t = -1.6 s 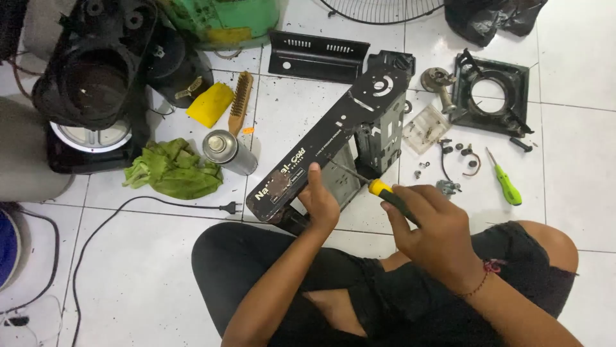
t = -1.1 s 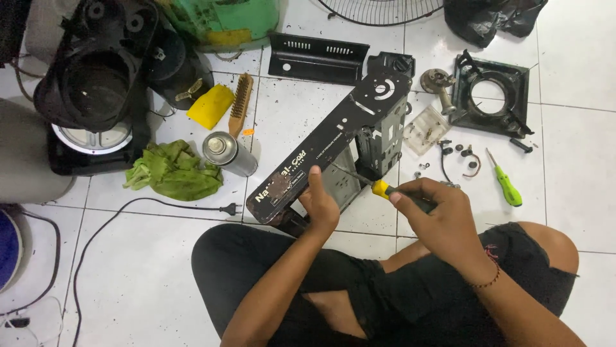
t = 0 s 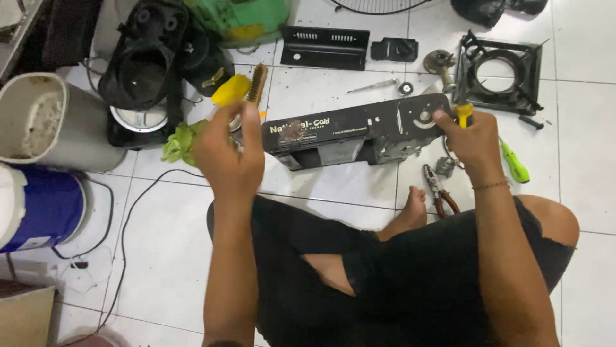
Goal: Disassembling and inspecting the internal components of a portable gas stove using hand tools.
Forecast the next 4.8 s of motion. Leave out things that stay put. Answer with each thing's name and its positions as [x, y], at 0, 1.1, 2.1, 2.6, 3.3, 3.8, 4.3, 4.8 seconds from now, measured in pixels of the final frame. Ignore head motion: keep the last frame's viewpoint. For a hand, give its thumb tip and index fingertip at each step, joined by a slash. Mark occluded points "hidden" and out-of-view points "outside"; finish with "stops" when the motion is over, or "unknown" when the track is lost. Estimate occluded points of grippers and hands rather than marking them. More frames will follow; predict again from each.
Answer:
black portable gas stove body: [354, 133] [358, 142] [333, 154] [320, 146] [318, 144] [320, 153] [322, 155] [322, 148]
yellow and black screwdriver: [463, 111] [367, 209] [369, 201] [370, 196] [363, 204] [367, 212] stops
round metal burner head with tube: [440, 66] [440, 66] [440, 66] [440, 66] [440, 66] [424, 67] [404, 62] [333, 131]
left hand: [254, 105]/[249, 104] [322, 150]/[308, 112] [308, 199]/[308, 182] [303, 198]/[301, 188] [307, 198]/[311, 177] [310, 203]/[321, 190] [307, 202]/[318, 192] [311, 162]/[306, 142]
right hand: [442, 111]/[448, 119] [374, 210]/[375, 206] [467, 164]/[465, 159] [424, 185]/[420, 182] [391, 206]/[393, 209] [429, 87]/[444, 86] [423, 80]/[423, 71] [358, 143]/[353, 135]

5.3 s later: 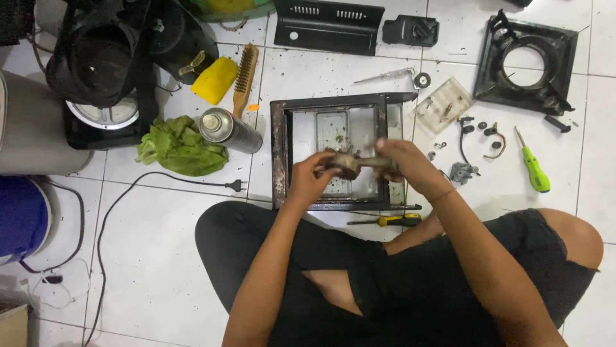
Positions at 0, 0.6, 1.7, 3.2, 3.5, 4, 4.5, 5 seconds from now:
round metal burner head with tube: [350, 165] [331, 159] [338, 145] [336, 151] [337, 151] [340, 153] [332, 152] [337, 154]
left hand: [339, 170]/[335, 153] [317, 158]/[313, 154] [321, 143]/[317, 138] [320, 150]/[318, 139] [321, 149]/[320, 137] [323, 147]/[322, 143] [317, 157]/[315, 157] [321, 162]/[319, 163]
right hand: [379, 142]/[370, 149] [363, 155]/[361, 138] [358, 169]/[357, 164] [355, 174]/[350, 161] [348, 180]/[348, 168] [345, 188]/[349, 186] [363, 166]/[360, 166] [371, 165]/[357, 161]

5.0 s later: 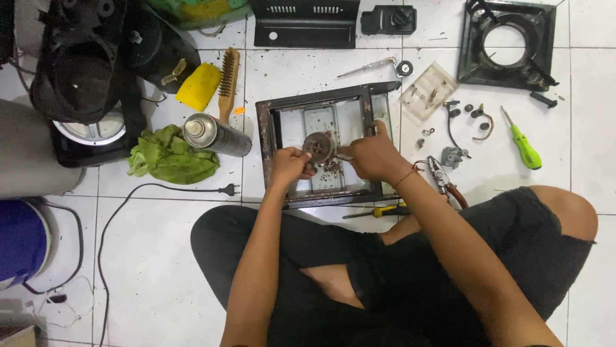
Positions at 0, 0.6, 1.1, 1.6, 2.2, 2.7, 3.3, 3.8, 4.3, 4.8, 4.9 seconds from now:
left hand: [309, 157]/[308, 159] [312, 157]/[311, 159] [313, 148]/[307, 140] [313, 148]/[309, 136] [317, 148]/[311, 136] [309, 143]/[307, 133] [330, 159]/[328, 145] [317, 203]/[323, 154] [318, 202]/[324, 151] [315, 201]/[327, 152] [313, 196]/[328, 151]

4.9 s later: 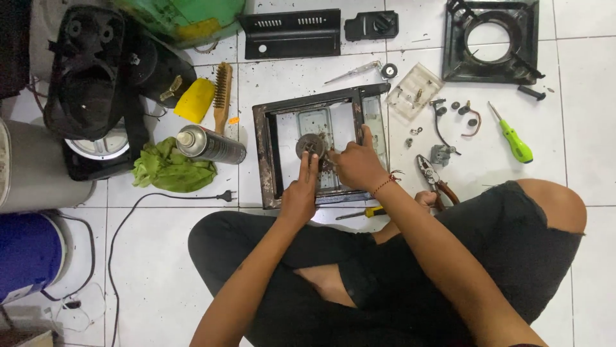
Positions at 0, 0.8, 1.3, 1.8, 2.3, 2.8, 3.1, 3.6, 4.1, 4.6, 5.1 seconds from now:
black portable gas stove body: [321, 147] [319, 144] [323, 142] [325, 142] [338, 166] [349, 170] [349, 174] [351, 173] [351, 186] [359, 206] [362, 210]
round metal burner head with tube: [313, 148] [303, 142] [306, 138] [313, 133] [318, 146] [323, 153] [332, 161] [333, 165] [321, 175] [331, 185] [330, 191]
left hand: [304, 199]/[315, 155] [299, 200]/[308, 141] [303, 195]/[305, 143] [311, 196]/[317, 170] [318, 207]/[311, 172] [320, 216]/[311, 153] [319, 224]/[313, 156] [331, 230]/[316, 160] [338, 241]/[327, 206] [326, 229]/[312, 185] [318, 242]/[305, 263]
right hand: [340, 164]/[332, 155] [339, 159]/[321, 118] [324, 140]/[307, 129] [326, 140]/[316, 129] [323, 152]/[320, 151] [329, 154]/[325, 156] [333, 157]/[326, 157] [332, 168]/[326, 158] [328, 185]/[324, 176] [342, 192]/[334, 194] [345, 197]/[342, 193]

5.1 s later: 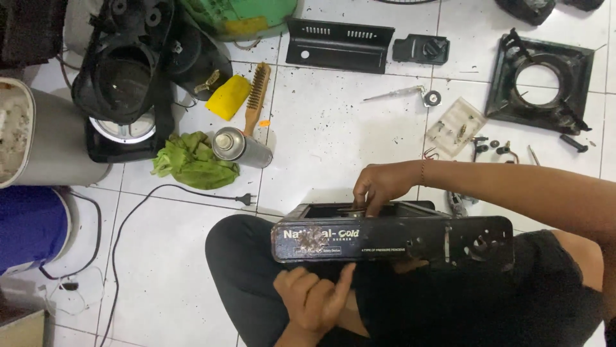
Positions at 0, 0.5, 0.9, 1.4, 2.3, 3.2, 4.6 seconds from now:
black portable gas stove body: [390, 236] [388, 237] [386, 235] [385, 241] [365, 226] [346, 203] [349, 175]
round metal burner head with tube: [357, 211] [354, 211] [356, 210] [355, 217] hidden hidden [369, 157]
left hand: [346, 266]/[333, 288] [364, 249]/[333, 198] [360, 243]/[351, 200] [363, 245]/[356, 214] [349, 229]/[345, 197] [360, 215]/[346, 205] [346, 184]/[337, 172]
right hand: [373, 220]/[370, 214] [369, 217]/[361, 213] [368, 216]/[358, 213] [367, 223]/[354, 216] [420, 288]/[415, 210] [402, 227]/[392, 183] [442, 130]/[441, 125]

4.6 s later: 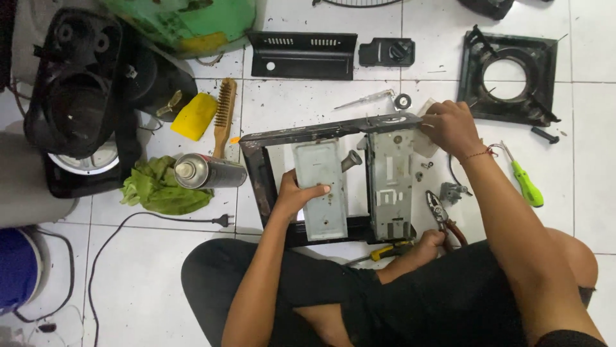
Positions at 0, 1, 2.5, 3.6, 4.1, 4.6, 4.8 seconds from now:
round metal burner head with tube: [350, 160] [352, 160] [355, 157] [359, 151] stops
small metal screw: hidden [328, 199] [347, 182] [320, 181] [322, 182] stops
left hand: [329, 189]/[319, 177] [329, 184]/[320, 176] [327, 178]/[321, 173] stops
right hand: [423, 126]/[421, 121] [329, 197]/[329, 196] [350, 181]/[347, 180] [329, 181]/[323, 176] [328, 181]/[324, 179] [332, 180]/[326, 176] [332, 180]/[327, 173]

